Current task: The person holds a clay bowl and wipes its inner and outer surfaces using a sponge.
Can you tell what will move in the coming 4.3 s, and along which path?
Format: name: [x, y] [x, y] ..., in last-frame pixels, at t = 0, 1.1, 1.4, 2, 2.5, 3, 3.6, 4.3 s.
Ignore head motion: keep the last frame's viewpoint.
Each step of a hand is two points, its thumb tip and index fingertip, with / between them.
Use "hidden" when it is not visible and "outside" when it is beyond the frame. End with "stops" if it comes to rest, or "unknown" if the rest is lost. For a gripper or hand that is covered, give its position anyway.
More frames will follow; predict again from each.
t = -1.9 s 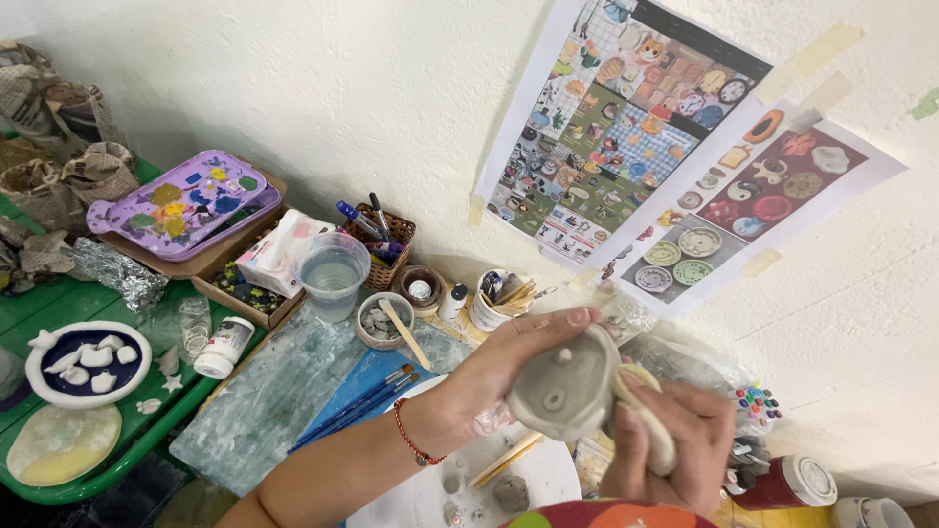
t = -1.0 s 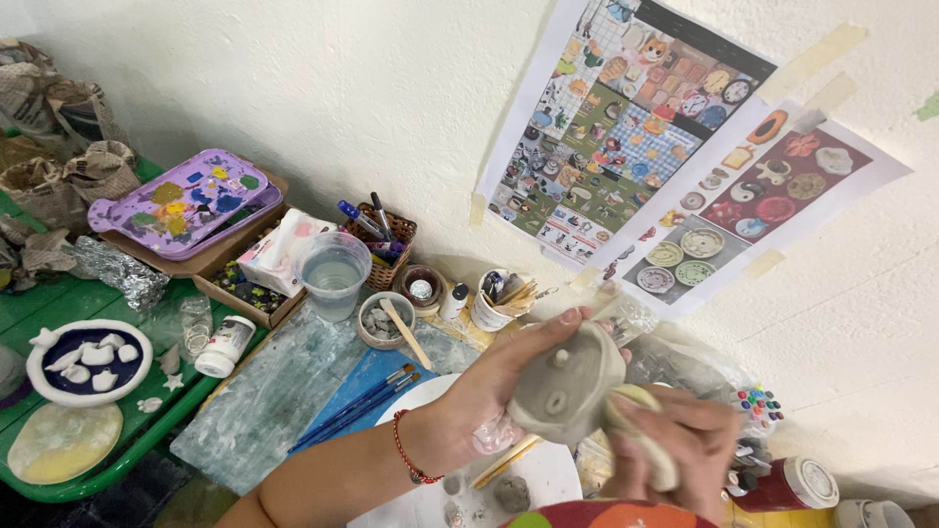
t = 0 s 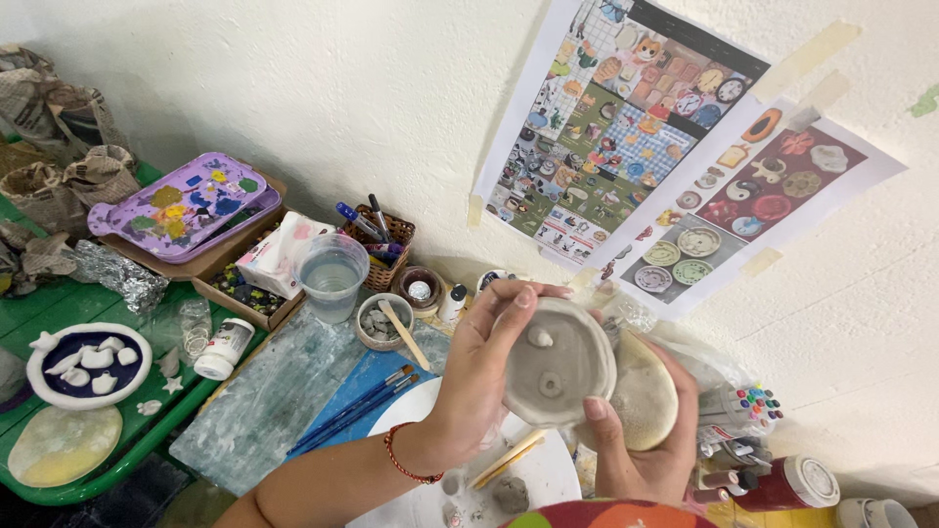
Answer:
small gray clay bowl: [558, 362] [597, 402] [589, 380] [567, 339] [579, 357] [590, 371] [562, 334] [579, 373]
round yellow-green sponge: [640, 393] [711, 418] [675, 424] [677, 462] [655, 432] [678, 402] [567, 418] [717, 435]
left hand: [524, 296]/[549, 295] [584, 340]/[604, 370] [562, 320]/[585, 345] [521, 285]/[558, 295] [541, 298]/[580, 330] [574, 333]/[587, 335] [541, 302]/[583, 324] [560, 326]/[609, 335]
right hand: [591, 396]/[641, 349] [709, 407]/[692, 379] [656, 416]/[658, 384] [662, 423]/[656, 401] [623, 427]/[664, 394] [649, 389]/[671, 359] [547, 424]/[559, 383] [740, 442]/[705, 399]

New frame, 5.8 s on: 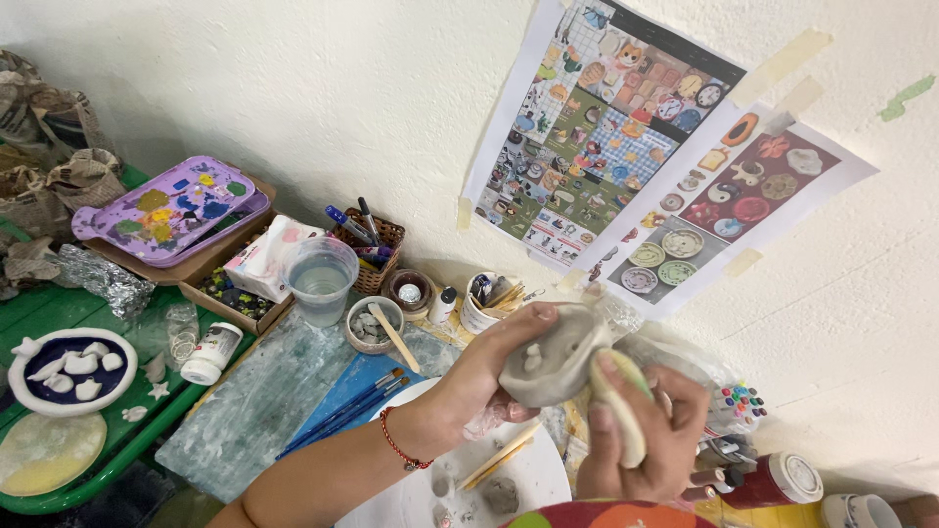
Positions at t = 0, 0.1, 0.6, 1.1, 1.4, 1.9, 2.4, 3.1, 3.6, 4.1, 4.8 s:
small gray clay bowl: [555, 356] [551, 345] [557, 377] [554, 409] [550, 399] [551, 407] [542, 366] [544, 380] [527, 341] [543, 369] [529, 326]
round yellow-green sponge: [619, 403] [595, 410] [659, 438] [647, 417] [642, 421] [644, 435] [595, 441] [676, 437] [580, 419] [647, 418] [547, 419]
left hand: [545, 310]/[569, 324] [540, 307]/[564, 313] [557, 326]/[595, 334] [572, 351]/[603, 365] [570, 342]/[598, 358] [569, 349]/[598, 360] [549, 315]/[579, 319] [549, 322]/[574, 317] [516, 295]/[535, 279] [548, 328]/[563, 310] [507, 290]/[520, 264]
right hand: [599, 397]/[612, 365] [570, 410]/[585, 380] [624, 441]/[649, 403] [648, 418]/[638, 387] [641, 419]/[639, 390] [651, 437]/[635, 407] [575, 436]/[585, 421] [697, 450]/[674, 407] [558, 418]/[563, 392] [641, 421]/[645, 393] [532, 407]/[536, 378]

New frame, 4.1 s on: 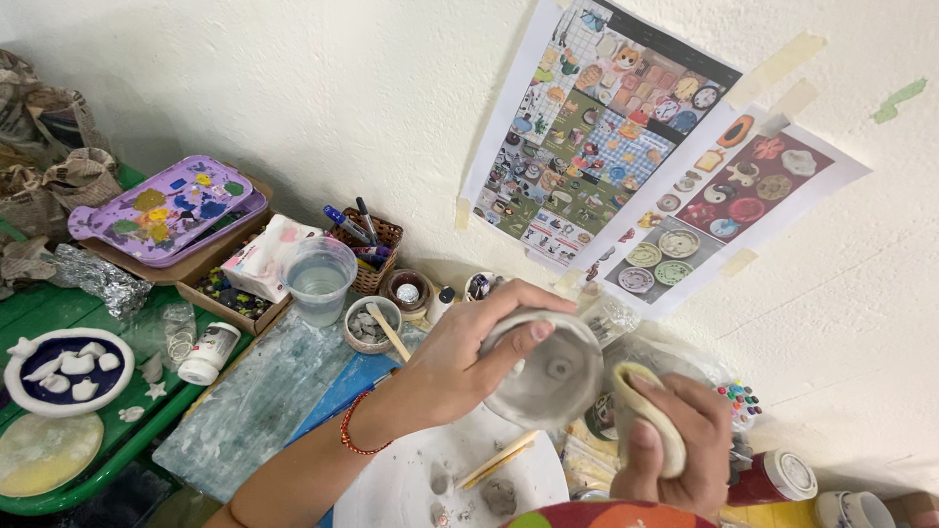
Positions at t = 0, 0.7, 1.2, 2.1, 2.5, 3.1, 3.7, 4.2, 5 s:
small gray clay bowl: [541, 370] [528, 327] [550, 371] [555, 374] [544, 348] [542, 368] [546, 382] [541, 369] [539, 362]
round yellow-green sponge: [646, 418] [546, 420] [631, 412] [626, 419] [662, 413] [661, 425] [641, 417] [637, 416] [651, 397]
left hand: [547, 328]/[562, 310] [505, 291]/[519, 265] [553, 333]/[573, 308] [550, 344]/[570, 318] [528, 302]/[547, 283] [533, 309]/[546, 322] [541, 327]/[545, 337] [537, 312]/[548, 323] [529, 308]/[539, 316]
right hand: [639, 421]/[643, 393] [530, 407]/[534, 379] [616, 387]/[626, 373] [607, 389]/[628, 385] [720, 405]/[697, 383] [657, 410]/[672, 388] [621, 401]/[637, 395] [619, 399]/[627, 392] [602, 376]/[646, 368]

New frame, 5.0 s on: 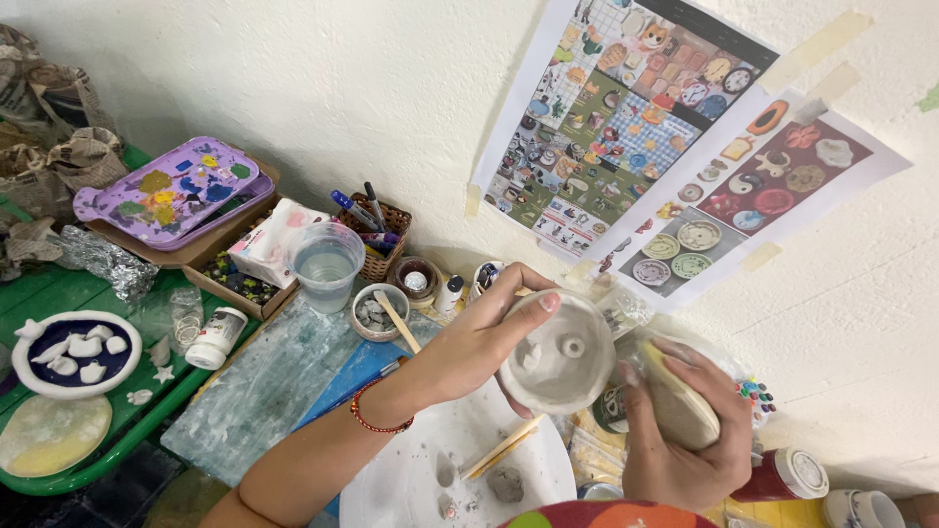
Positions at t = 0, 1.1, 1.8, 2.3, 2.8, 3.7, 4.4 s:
small gray clay bowl: [558, 353] [557, 353] [563, 385] [577, 381] [576, 401] [565, 348] [502, 350]
round yellow-green sponge: [675, 393] [637, 401] [649, 426] [641, 464] [688, 427] [643, 422] [569, 424]
left hand: [550, 298]/[558, 305] [551, 301]/[556, 302] [573, 335]/[572, 334] [569, 328]/[574, 320] [583, 348]/[588, 344] [541, 301]/[571, 287] [428, 306]/[526, 268]
right hand: [623, 370]/[671, 363] [625, 393]/[629, 375] [638, 421]/[634, 397] [624, 466]/[621, 430] [673, 412]/[680, 400] [617, 408]/[631, 387] [552, 411]/[562, 386]

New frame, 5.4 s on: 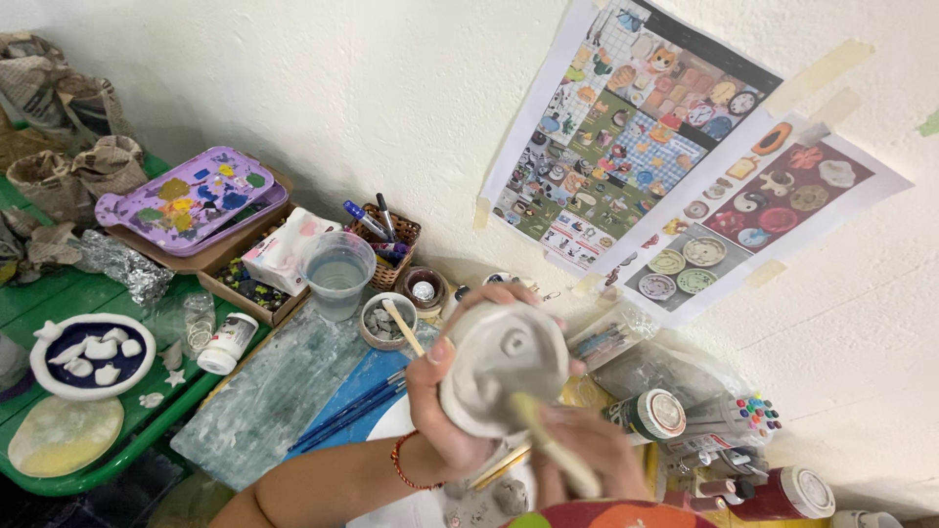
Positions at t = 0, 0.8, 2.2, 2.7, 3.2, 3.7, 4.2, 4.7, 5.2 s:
small gray clay bowl: [503, 368] [513, 364] [479, 332] [480, 353] [496, 361] [491, 373] [480, 325] [546, 400] [555, 424]
round yellow-green sponge: [555, 444] [661, 435] [592, 420] [525, 419] [608, 430] [522, 419] [517, 471] [544, 450] [574, 427]
left hand: [438, 345]/[511, 302] [449, 321]/[525, 289] [408, 310]/[480, 262] [431, 366]/[475, 302] [439, 359]/[496, 307] [457, 430]/[480, 348] [412, 305]/[477, 265] [504, 347]/[582, 369] [527, 418]/[595, 415]
right hand: [543, 433]/[558, 416] [667, 418]/[683, 403] [562, 424]/[559, 390] [516, 438]/[520, 386] [611, 445]/[614, 392] [522, 437]/[535, 373] [509, 466]/[493, 419] [562, 432]/[566, 381] [577, 430]/[574, 383]

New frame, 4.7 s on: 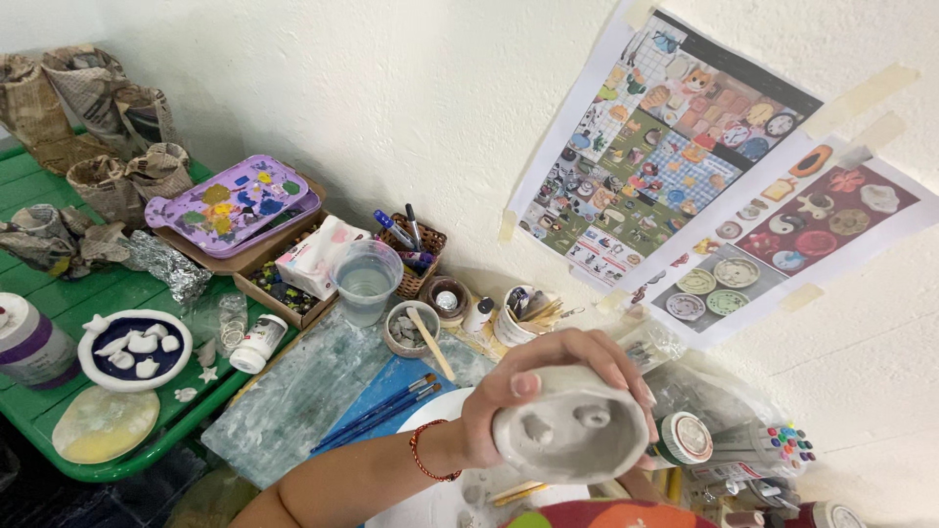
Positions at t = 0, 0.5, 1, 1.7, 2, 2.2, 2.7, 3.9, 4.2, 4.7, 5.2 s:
small gray clay bowl: [569, 425] [577, 450] [549, 364] [511, 343] [521, 321] [534, 329] [552, 326] [567, 431] [576, 424] [572, 428] [573, 438]
round yellow-green sponge: [563, 475] [594, 453] [631, 428] [523, 444] [631, 448] [698, 427] [747, 410] [656, 423] [689, 440] [718, 461] [666, 424]
left hand: [528, 370]/[606, 396] [550, 443]/[618, 444] [499, 324]/[559, 305] [482, 352]/[502, 295] [464, 287]/[525, 269] [489, 290]/[548, 284] [507, 272]/[588, 279] [593, 389]/[624, 390] [588, 375]/[624, 408] [589, 364]/[642, 386] [588, 374]/[621, 383]
right hand: [582, 457]/[587, 404] [598, 456]/[596, 407] [619, 422]/[636, 374] [523, 474]/[534, 407] [610, 430]/[614, 385] [734, 431]/[674, 375] [848, 452]/[761, 360] [608, 441]/[618, 413] [643, 437]/[652, 407] [704, 463]/[708, 437] [610, 433]/[628, 409]

